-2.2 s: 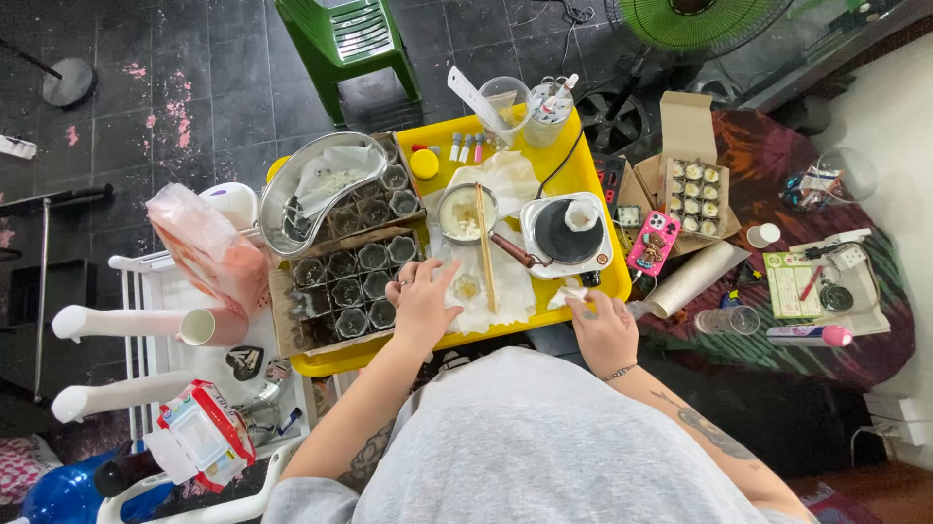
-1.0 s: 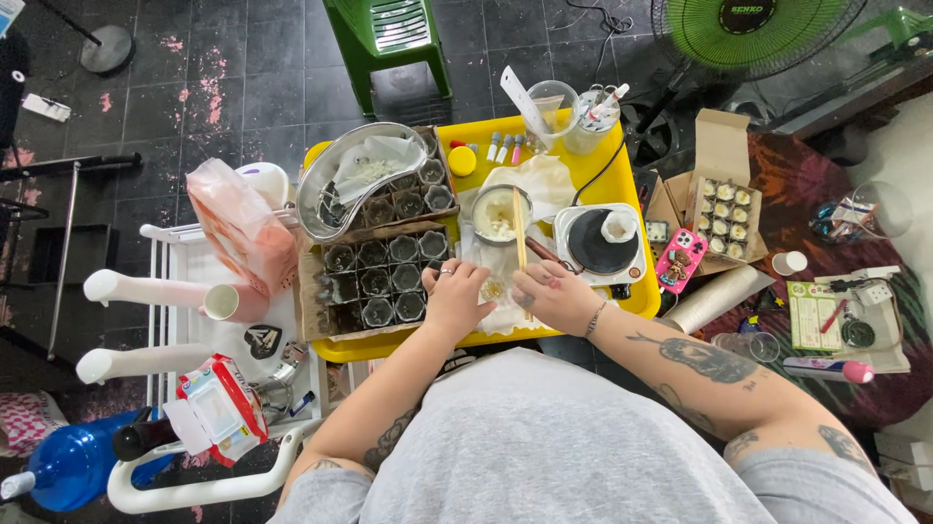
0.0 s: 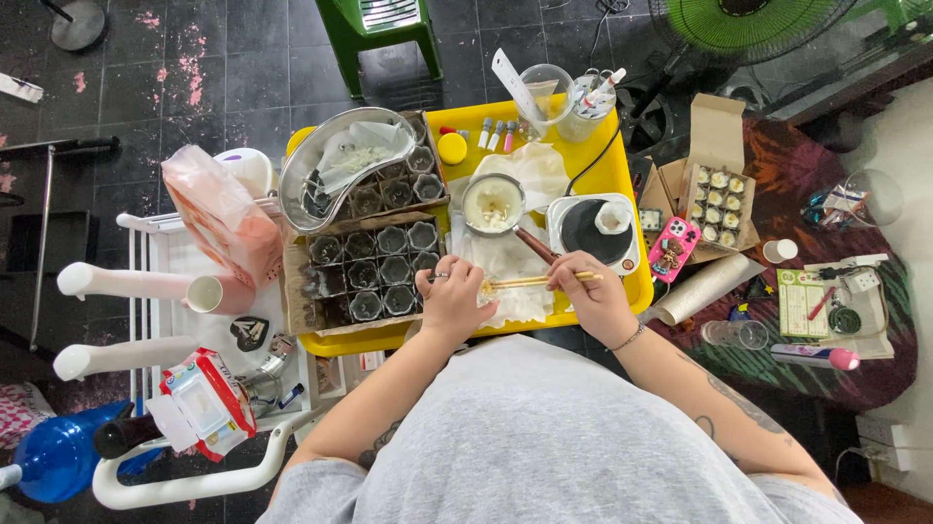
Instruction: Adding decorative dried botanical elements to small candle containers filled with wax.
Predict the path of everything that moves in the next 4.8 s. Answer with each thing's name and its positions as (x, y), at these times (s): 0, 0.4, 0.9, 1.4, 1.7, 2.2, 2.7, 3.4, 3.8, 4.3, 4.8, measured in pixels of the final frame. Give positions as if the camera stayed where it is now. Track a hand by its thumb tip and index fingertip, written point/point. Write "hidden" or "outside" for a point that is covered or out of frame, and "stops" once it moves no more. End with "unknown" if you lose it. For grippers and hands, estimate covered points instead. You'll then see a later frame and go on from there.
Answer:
pair of wooden chopsticks: (542, 281) (548, 282) (548, 283) (538, 292) (537, 289) (533, 285) (536, 287) (534, 291) (557, 270) (617, 241) (620, 247)
small glass candle cup: (484, 288) (486, 288) (486, 289) (482, 287) (481, 285) (480, 286) (479, 286) (483, 287) (483, 282) (492, 264) (493, 276)
left hand: (491, 305)/(476, 280) (490, 302)/(478, 279) (492, 301)/(478, 280) (490, 300)/(474, 277) (488, 300)/(477, 278) (489, 300)/(474, 278) (489, 298)/(476, 274) (488, 302)/(475, 280) (502, 294)/(482, 270) (509, 280)/(489, 253) (506, 292)/(494, 261)
right hand: (561, 272)/(553, 279) (571, 269)/(562, 278) (570, 268)/(562, 279) (546, 294)/(548, 298) (546, 285)/(546, 292) (538, 287)/(539, 298) (542, 292)/(539, 296) (535, 288)/(541, 296) (573, 253)/(569, 275) (655, 206)/(636, 243) (672, 205)/(653, 244)

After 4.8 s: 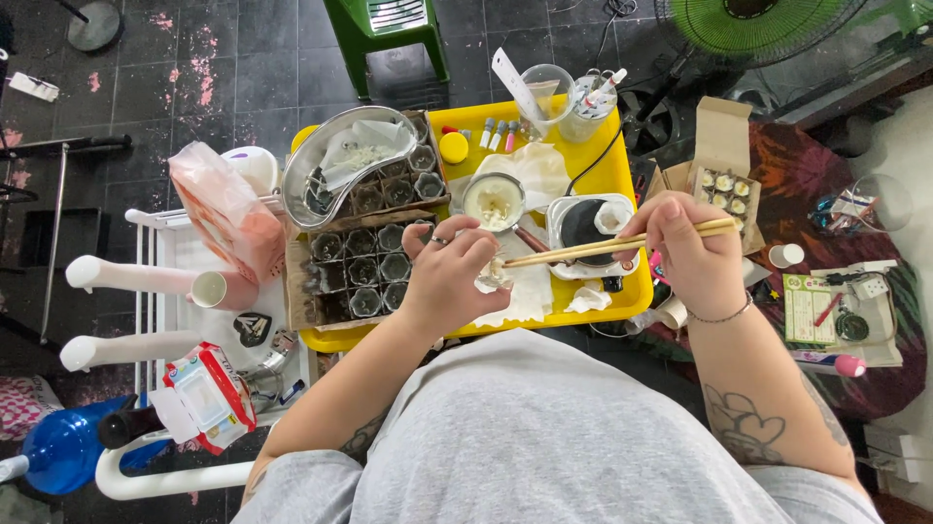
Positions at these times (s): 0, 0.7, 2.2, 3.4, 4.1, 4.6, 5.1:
pair of wooden chopsticks: (618, 245) (613, 254) (616, 277) (620, 334) (644, 315) (618, 345) (615, 322)
right hand: (669, 203)/(651, 242) (677, 217)/(654, 250) (690, 247)/(661, 279) (683, 385)/(668, 363) (730, 330)/(696, 333) (650, 384)/(654, 371) (645, 345)/(648, 345)

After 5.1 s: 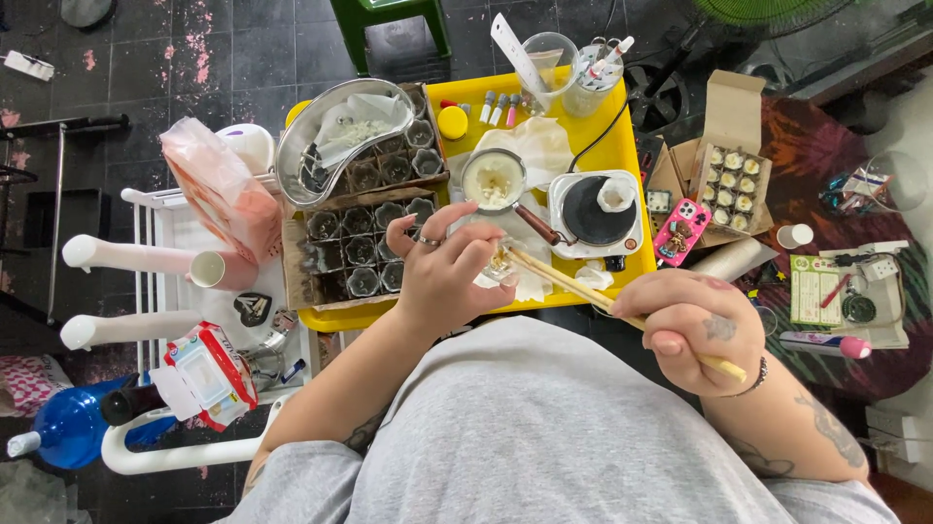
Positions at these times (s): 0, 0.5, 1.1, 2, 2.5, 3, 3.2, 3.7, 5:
pair of wooden chopsticks: (620, 309) (607, 323) (636, 253) (587, 183) (593, 192) (590, 198) (591, 213) (575, 223) (560, 220)
small glass candle cup: (497, 262) (499, 265) (489, 255) (503, 191) stops
left hand: (510, 270)/(489, 257) (512, 271)/(490, 261) (505, 271)/(486, 248) (487, 207)/(496, 174) (482, 195)/(494, 165) (483, 188)/(512, 163) (484, 187)/(512, 166) (491, 172)/(508, 166) (485, 170)/(499, 168)
right hand: (650, 333)/(653, 332) (626, 367)/(639, 354) (712, 231)/(685, 264) (631, 157)/(610, 183) (641, 171)/(616, 193) (619, 189)/(602, 212) (619, 210)/(610, 232) (584, 230)/(583, 238) (561, 220)/(566, 231)

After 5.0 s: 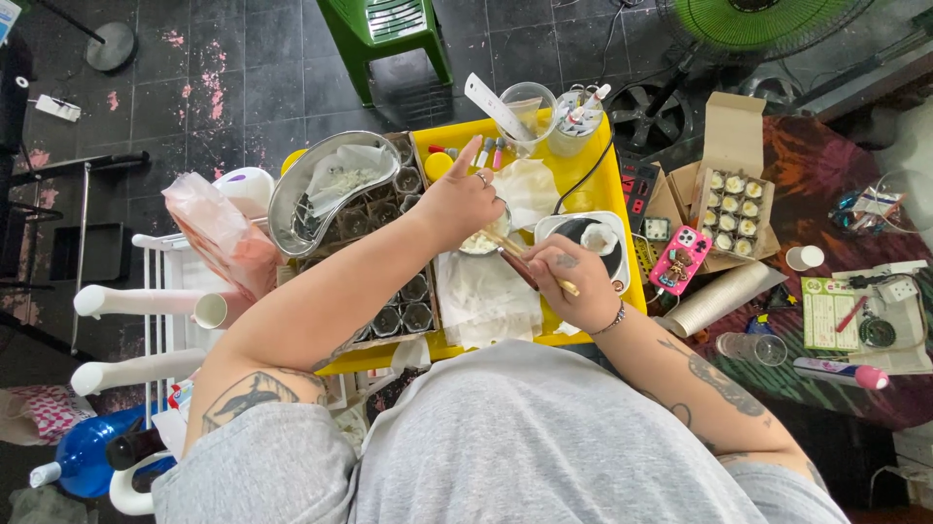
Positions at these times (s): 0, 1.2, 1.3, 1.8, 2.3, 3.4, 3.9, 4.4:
pair of wooden chopsticks: (531, 262) (520, 261) (524, 255) (519, 251) (507, 255) (498, 251) (475, 271) (488, 258)
small glass candle cup: (488, 231) (482, 229) (481, 229) (471, 229) (461, 229) (447, 236) (308, 313) (314, 304)
left hand: (466, 212)/(480, 208) (467, 208)/(481, 210) (469, 207)/(480, 210) (446, 222)/(463, 215) (453, 206)/(458, 212) (437, 255)/(438, 223) (324, 325)/(297, 310) (328, 309)/(302, 303)
right hand: (531, 262)/(537, 272) (513, 266)/(520, 270) (521, 257)/(525, 266) (521, 251)/(527, 263) (510, 255)/(518, 266) (502, 249)/(510, 259) (476, 265)/(477, 273) (498, 248)/(497, 256)

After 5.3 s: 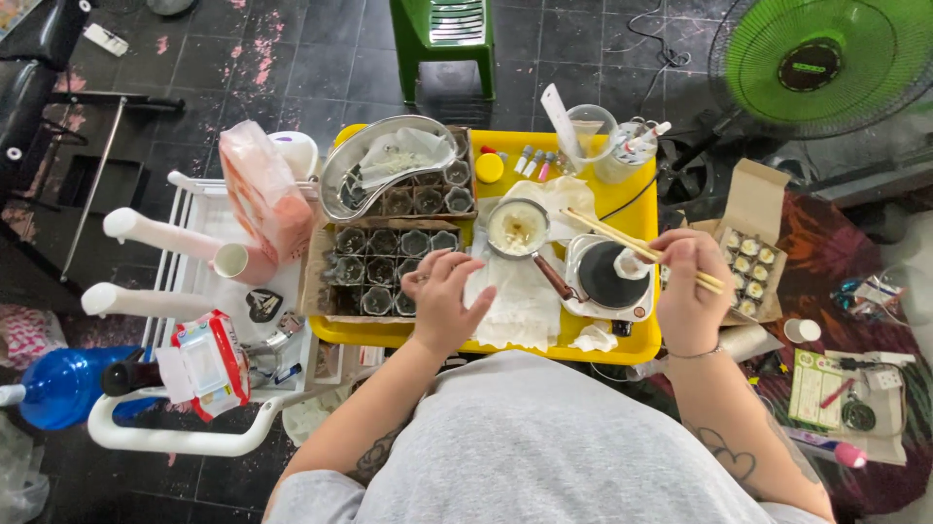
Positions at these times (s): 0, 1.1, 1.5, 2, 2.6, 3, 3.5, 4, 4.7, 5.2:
pair of wooden chopsticks: (644, 250) (754, 299) (755, 299) (738, 301) (753, 308) (754, 301) (760, 314) (763, 318) (727, 295) (717, 290)
small glass candle cup: (458, 201) (458, 201) (458, 201) (464, 195) (464, 194) (520, 225) (607, 261) (603, 256) (612, 252) hidden
left hand: (492, 290)/(477, 265) (634, 277)/(615, 237) (493, 211)/(473, 196) (476, 206)/(448, 195) (476, 211)/(448, 192) (528, 241)/(507, 205) (602, 283)/(603, 249) (591, 278)/(599, 246) (604, 275)/(610, 235) (641, 277)/(649, 236)
right hand: (685, 242)/(664, 257) (824, 306)/(785, 315) (829, 308)/(789, 317) (810, 310)/(769, 322) (832, 321)/(782, 330) (834, 313)/(790, 321) (842, 334)/(794, 337) (841, 336)/(795, 341) (771, 291)/(742, 294) (749, 282)/(727, 298)

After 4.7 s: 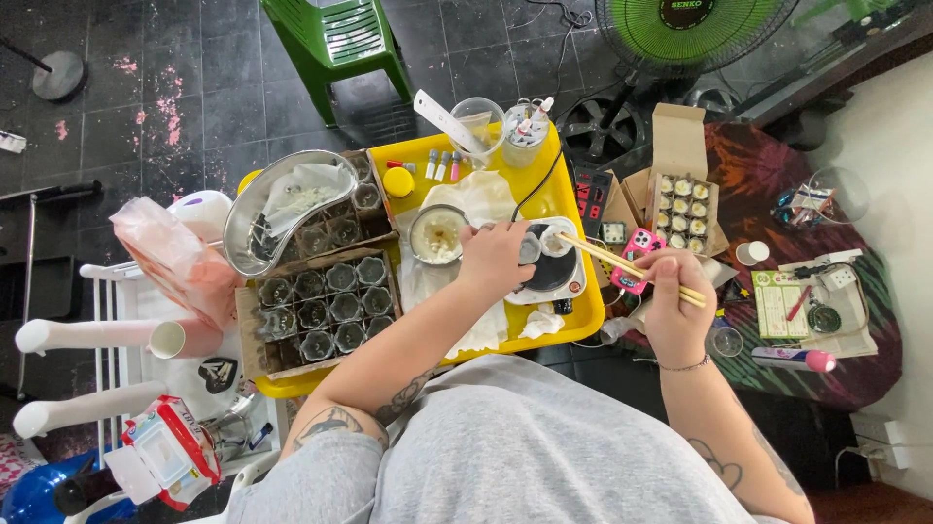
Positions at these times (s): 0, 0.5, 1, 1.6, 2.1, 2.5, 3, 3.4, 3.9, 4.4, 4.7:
pair of wooden chopsticks: (631, 269) (621, 267) (620, 265) (618, 272) (627, 281) stops
steel kidney-shaped tray: (286, 205) (286, 205) (286, 205) (286, 205) (289, 209) (279, 209) (266, 215) (257, 218) stops
left hand: (529, 271)/(525, 230) (564, 264)/(560, 224) (565, 264)/(560, 222) (334, 223)/(302, 200) (334, 247)/(298, 155) (328, 230)/(267, 156) (312, 213)/(225, 170) (345, 204)/(319, 184) (384, 212)/(349, 188) (387, 212)/(352, 193) (384, 220)/(360, 190)
right hand: (666, 258)/(645, 266) (645, 254)/(633, 272) (643, 253)/(632, 272) (642, 259)/(632, 278) (654, 267)/(638, 289) (656, 271)/(641, 287) (653, 266)/(637, 277) (651, 270)/(635, 284) (659, 277)/(640, 285) (660, 280)/(642, 296) (664, 279)/(647, 293)

